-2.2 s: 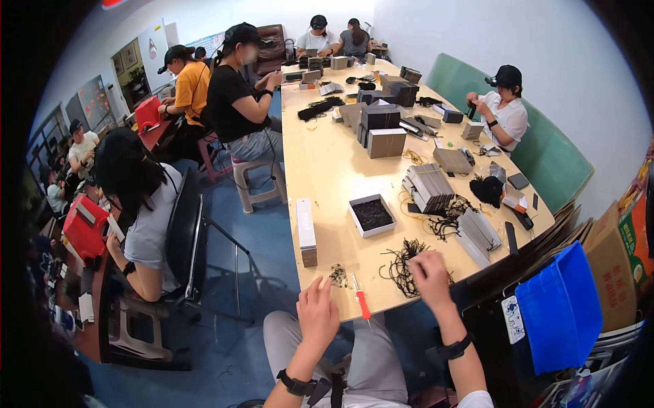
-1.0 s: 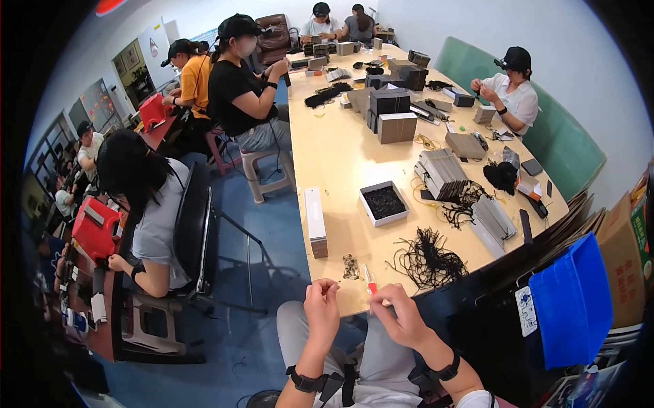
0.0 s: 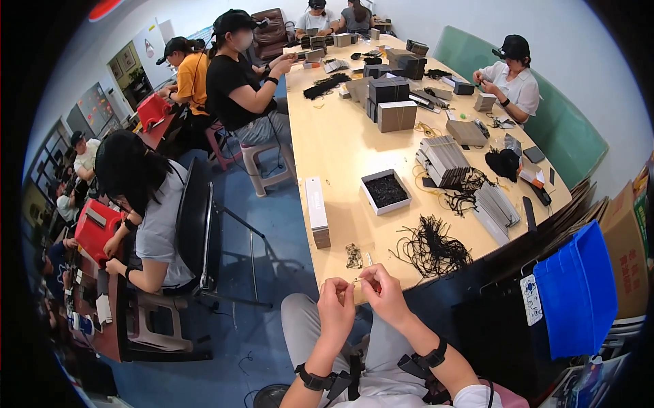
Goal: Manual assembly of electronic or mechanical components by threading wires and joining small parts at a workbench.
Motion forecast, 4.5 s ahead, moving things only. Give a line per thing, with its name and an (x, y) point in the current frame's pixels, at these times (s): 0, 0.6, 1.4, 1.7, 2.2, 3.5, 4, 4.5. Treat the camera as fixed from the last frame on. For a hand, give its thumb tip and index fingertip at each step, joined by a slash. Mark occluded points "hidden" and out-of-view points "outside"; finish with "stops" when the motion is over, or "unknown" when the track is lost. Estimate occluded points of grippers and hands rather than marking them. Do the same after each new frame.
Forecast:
black cord: (360, 279) (358, 285) (371, 269) (391, 294) (391, 316) (398, 335) stops
small metal safety pin: (354, 283) (353, 285) (328, 284) hidden hidden hidden hidden hidden
left hand: (351, 285)/(343, 285) (353, 288)/(345, 288) (323, 284)/(322, 286) (374, 306)/(374, 304) (380, 308)/(384, 308) (394, 328)/(391, 326) (398, 333)/(394, 332) (399, 334)/(396, 334)
right hand: (363, 282)/(363, 277) (362, 284)/(361, 281) (432, 250)/(426, 242) (396, 279)/(393, 274) (396, 330)/(397, 326) (396, 330)/(398, 323) (398, 334)/(400, 326) (401, 333)/(401, 331)

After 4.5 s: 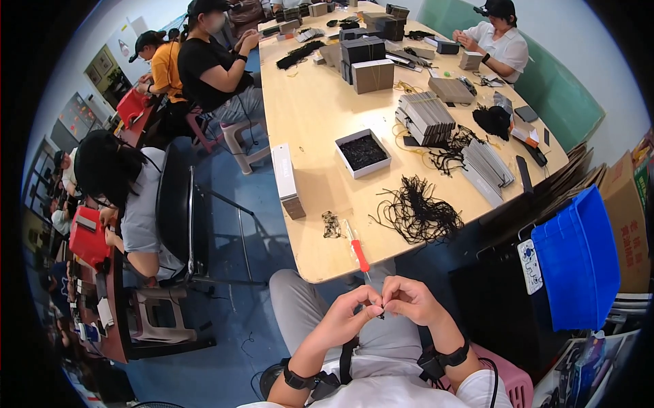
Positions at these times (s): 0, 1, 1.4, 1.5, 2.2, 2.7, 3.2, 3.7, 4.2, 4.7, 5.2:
black cord: (382, 312) (382, 309) (380, 297) (376, 296) (377, 301) (370, 299) (366, 294) (363, 292) (367, 294) stops
left hand: (382, 309)/(381, 308) (380, 306)/(381, 306) (372, 295)/(370, 293) (368, 297)/(369, 297) (377, 305)/(378, 302) (370, 302)/(371, 300) (370, 297)/(369, 292) (364, 293)/(362, 289) (366, 294)/(368, 293) (364, 290)/(366, 287) (363, 292)/(363, 288)
right hand: (385, 307)/(385, 305) (383, 304)/(384, 301) (388, 294)/(390, 290) (386, 292)/(387, 289) (385, 298)/(386, 294) (379, 303)/(382, 297) (379, 296)/(379, 290) (378, 293)/(379, 290) (377, 295)/(377, 290) (377, 295)/(375, 287) (375, 297)/(375, 286)

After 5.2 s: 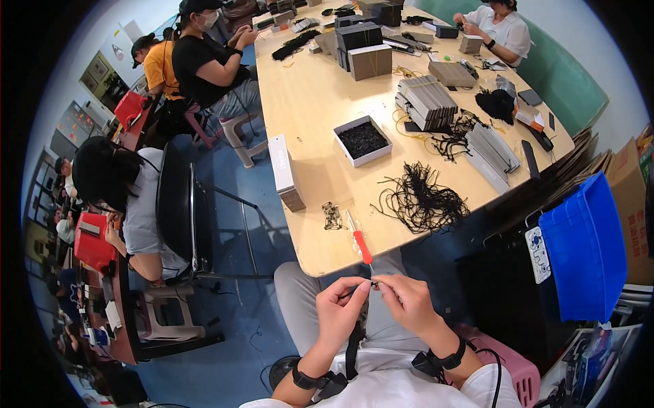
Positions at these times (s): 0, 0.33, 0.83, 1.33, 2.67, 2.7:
black cord: (373, 284) (374, 287) (379, 301) (371, 297) (374, 221) (369, 219)
left hand: (367, 285)/(367, 280) (368, 283)/(368, 281) (367, 296)/(365, 287) (343, 295)/(349, 289) (338, 224)/(335, 215) (325, 225)/(322, 216)
right hand: (379, 291)/(378, 278) (379, 290)/(380, 280) (390, 300)/(391, 298) (396, 302)/(392, 297) (423, 221)/(431, 201) (429, 217)/(437, 198)

